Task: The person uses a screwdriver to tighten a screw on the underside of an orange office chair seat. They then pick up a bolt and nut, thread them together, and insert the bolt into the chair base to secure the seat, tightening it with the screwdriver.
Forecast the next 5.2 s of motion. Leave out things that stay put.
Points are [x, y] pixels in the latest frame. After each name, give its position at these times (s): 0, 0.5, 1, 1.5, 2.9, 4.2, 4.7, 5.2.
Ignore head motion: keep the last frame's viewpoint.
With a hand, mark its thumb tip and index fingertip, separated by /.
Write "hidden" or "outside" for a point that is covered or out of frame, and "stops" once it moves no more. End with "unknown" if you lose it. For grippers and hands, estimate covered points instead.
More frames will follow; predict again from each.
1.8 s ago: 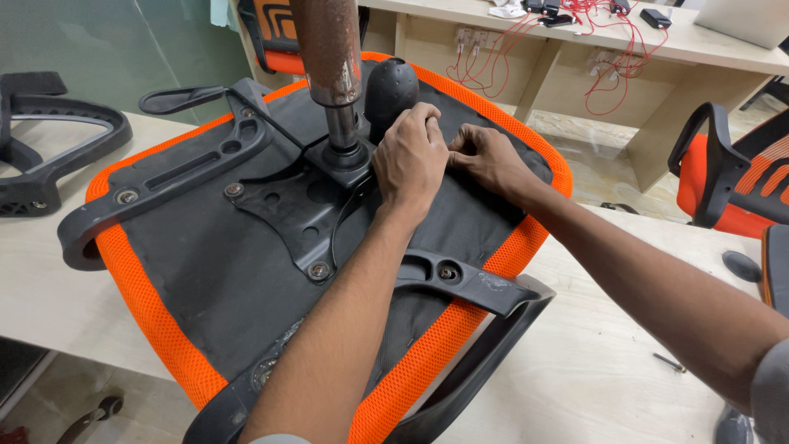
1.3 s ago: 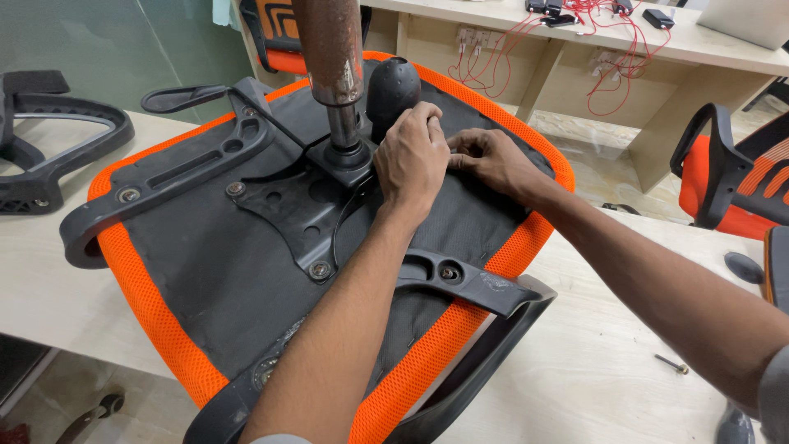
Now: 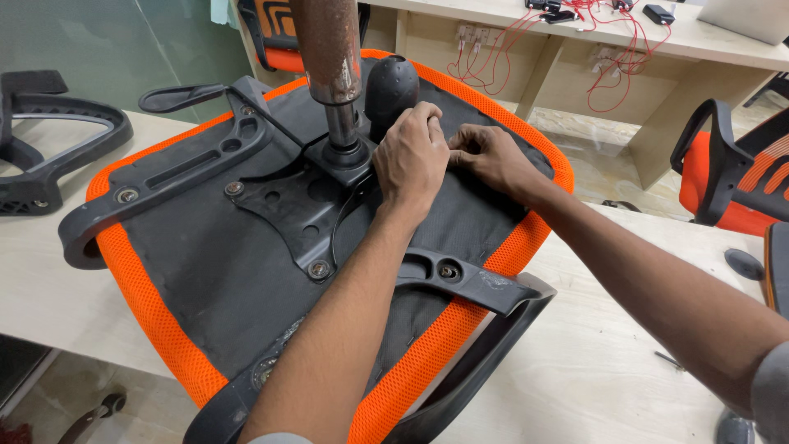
black-handled screwdriver: [736, 429] [736, 429] [736, 429] [736, 429] [708, 146] [447, 59] [453, 62] [453, 51]
left hand: [434, 118]/[433, 115] [434, 117]/[433, 113] [436, 117]/[435, 111] [594, 174]/[591, 171] [578, 178]/[578, 159] [438, 146]/[438, 119] [427, 135]/[436, 114] [447, 127]/[447, 125]
right hand: [446, 158]/[452, 151] [446, 155]/[454, 153] [445, 152]/[452, 147] [567, 222]/[575, 207] [730, 123]/[772, 96] [443, 27]/[449, 30] [448, 28]/[455, 31] [440, 30]/[445, 25]

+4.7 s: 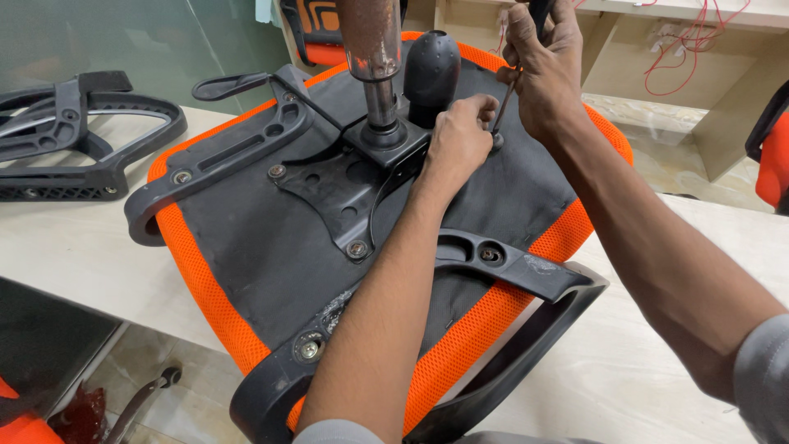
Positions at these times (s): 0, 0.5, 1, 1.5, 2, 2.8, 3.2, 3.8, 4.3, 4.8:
black-handled screwdriver: [528, 43] [530, 31] [532, 22] outside outside outside outside outside [516, 4] [535, 3]
left hand: [482, 123]/[493, 101] [506, 115]/[505, 112] [504, 113]/[507, 113] [509, 113]/[501, 123] [514, 115]/[507, 117] [504, 113]/[504, 117] [504, 115]/[504, 117] [503, 118]/[505, 119] stops
right hand: [515, 9]/[520, 11] [507, 11]/[510, 5] outside/[503, 5] [511, 6]/[505, 10] [507, 23]/[514, 41] [505, 34]/[514, 28] [501, 33]/[509, 27] [496, 40]/[501, 35] [510, 44]/[509, 36] [500, 46]/[514, 34]

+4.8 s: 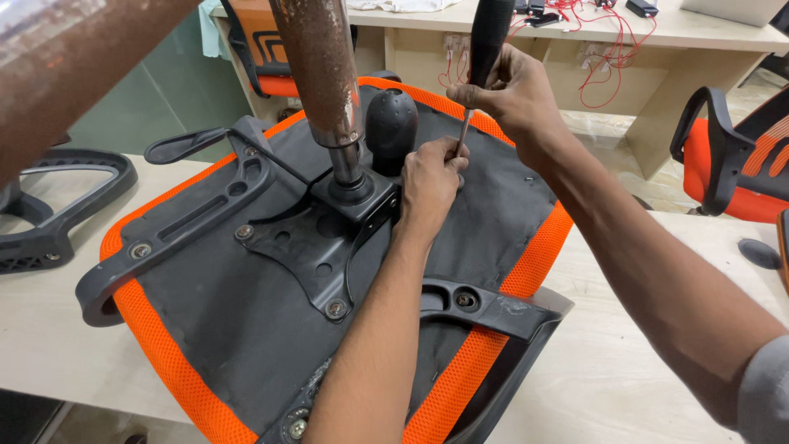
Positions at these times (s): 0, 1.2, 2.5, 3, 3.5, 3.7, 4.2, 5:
black-handled screwdriver: [482, 62] [471, 63] [464, 61] [471, 61] [469, 63] [469, 61] [463, 62] [471, 61]
right hand: [453, 90]/[464, 78] [453, 91]/[450, 85] [459, 86]/[447, 81] [464, 88]/[454, 81] [464, 87]/[452, 81] [463, 86]/[453, 81] [448, 92]/[446, 79] [452, 90]/[452, 82]

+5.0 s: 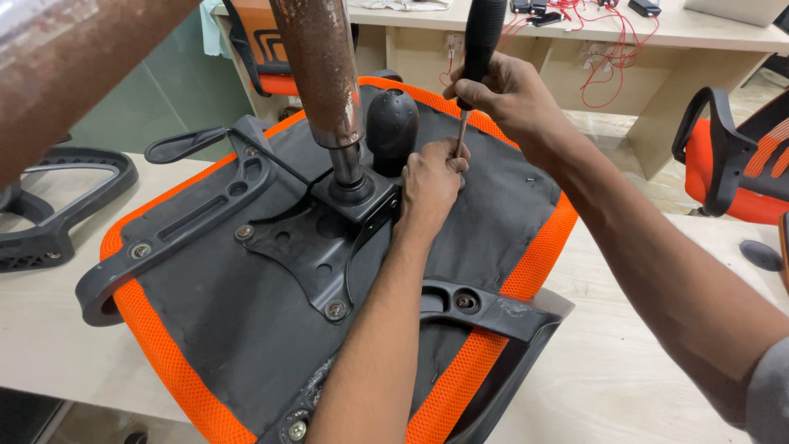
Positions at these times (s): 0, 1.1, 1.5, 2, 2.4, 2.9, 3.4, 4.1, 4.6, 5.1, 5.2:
right hand: [457, 89]/[457, 80] [456, 88]/[464, 79] [460, 84]/[457, 76] [463, 90]/[463, 82] [458, 85]/[456, 79] [458, 81]/[460, 82] [460, 101]/[458, 88] [472, 92]/[460, 86] stops

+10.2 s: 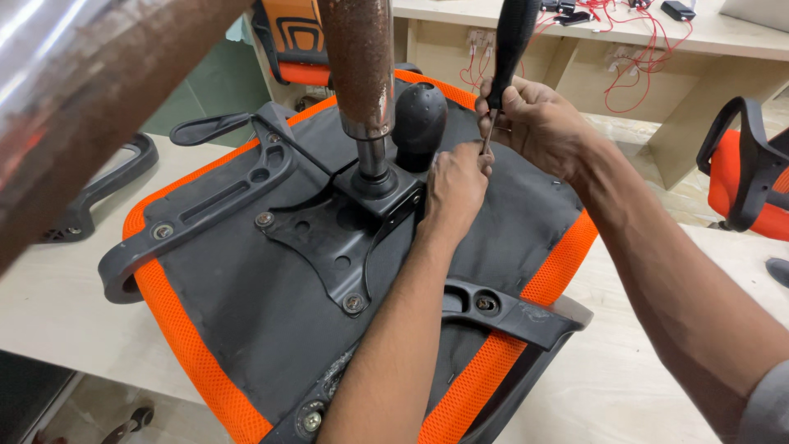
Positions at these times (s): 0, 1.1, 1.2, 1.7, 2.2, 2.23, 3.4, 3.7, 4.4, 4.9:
black-handled screwdriver: [505, 64] [502, 71] [502, 71] [480, 71] [492, 70] [494, 70] [493, 74] [495, 71] [493, 71] [510, 69]
right hand: [504, 85]/[482, 93] [509, 78]/[485, 79] [500, 74]/[483, 82] [487, 80]/[463, 94] [501, 78]/[478, 86] [502, 79]/[479, 86] [502, 79]/[483, 83] [495, 82]/[485, 86] [496, 67]/[479, 72] [511, 71]/[493, 74]

